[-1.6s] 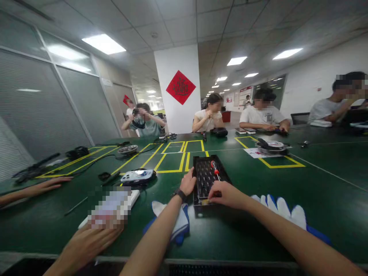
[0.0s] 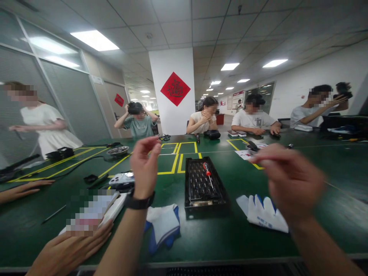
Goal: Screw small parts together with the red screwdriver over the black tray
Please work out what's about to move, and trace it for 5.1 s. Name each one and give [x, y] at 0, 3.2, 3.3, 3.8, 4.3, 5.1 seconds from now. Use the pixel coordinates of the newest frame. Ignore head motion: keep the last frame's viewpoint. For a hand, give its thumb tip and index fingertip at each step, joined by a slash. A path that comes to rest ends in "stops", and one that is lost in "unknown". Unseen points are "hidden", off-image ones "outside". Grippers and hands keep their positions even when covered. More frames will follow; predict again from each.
left hand: [157, 157]/[154, 146] [63, 242]/[80, 217] [66, 235]/[85, 213] [85, 219]/[102, 205] unknown

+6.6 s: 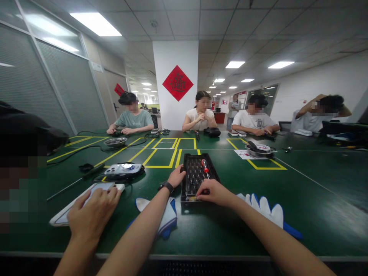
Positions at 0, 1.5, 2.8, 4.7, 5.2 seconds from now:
left hand: [98, 197]/[110, 184] [184, 172]/[184, 164] stops

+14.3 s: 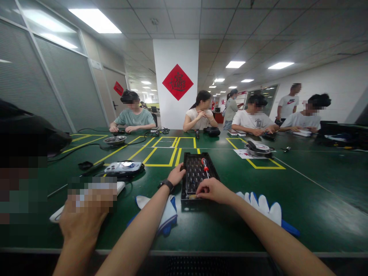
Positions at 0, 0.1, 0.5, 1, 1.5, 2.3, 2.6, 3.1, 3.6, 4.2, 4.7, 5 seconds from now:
red screwdriver: [205, 167] [205, 167] [205, 167] [205, 167] [205, 167] [205, 167] [205, 167] [205, 167] [204, 160] [206, 154] [204, 145] [208, 142]
right hand: [198, 197]/[198, 196] [198, 197]/[198, 196] [199, 197]/[198, 196] [199, 197]/[198, 195] [199, 197]/[198, 196] [201, 178]/[200, 176] [197, 178]/[196, 177] [199, 178]/[197, 177] [204, 169]/[207, 164] [208, 158]/[210, 154] [203, 152]/[204, 149] [206, 150]/[205, 147]

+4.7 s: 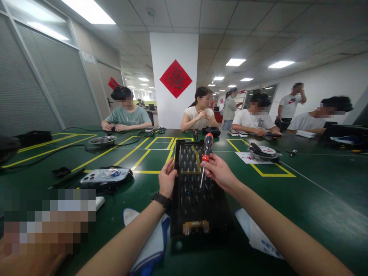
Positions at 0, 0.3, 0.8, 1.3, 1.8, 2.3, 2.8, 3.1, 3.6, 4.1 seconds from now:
red screwdriver: [206, 156] [212, 154] [219, 154] [225, 149] [245, 143] [228, 147] [223, 156] [223, 169] [224, 172] [225, 181]
black tray: [197, 187] [197, 187] [197, 187] [197, 186] [197, 186] [197, 187] [199, 190] [199, 194] stops
left hand: [177, 172]/[174, 158] [177, 172]/[174, 157] [176, 172]/[173, 156] [176, 173]/[174, 156] [176, 173]/[173, 156] [176, 173]/[174, 157] [179, 175]/[178, 162] [180, 176]/[181, 167] [197, 188]/[196, 186] [198, 188]/[200, 185]
right hand: [204, 163]/[205, 157] [207, 160]/[206, 156] [217, 150]/[212, 158] [223, 145]/[220, 151] [244, 136]/[241, 141] [225, 143]/[224, 144] [224, 151]/[221, 154] [226, 163]/[223, 166] [228, 166]/[225, 169] [220, 177]/[224, 179]

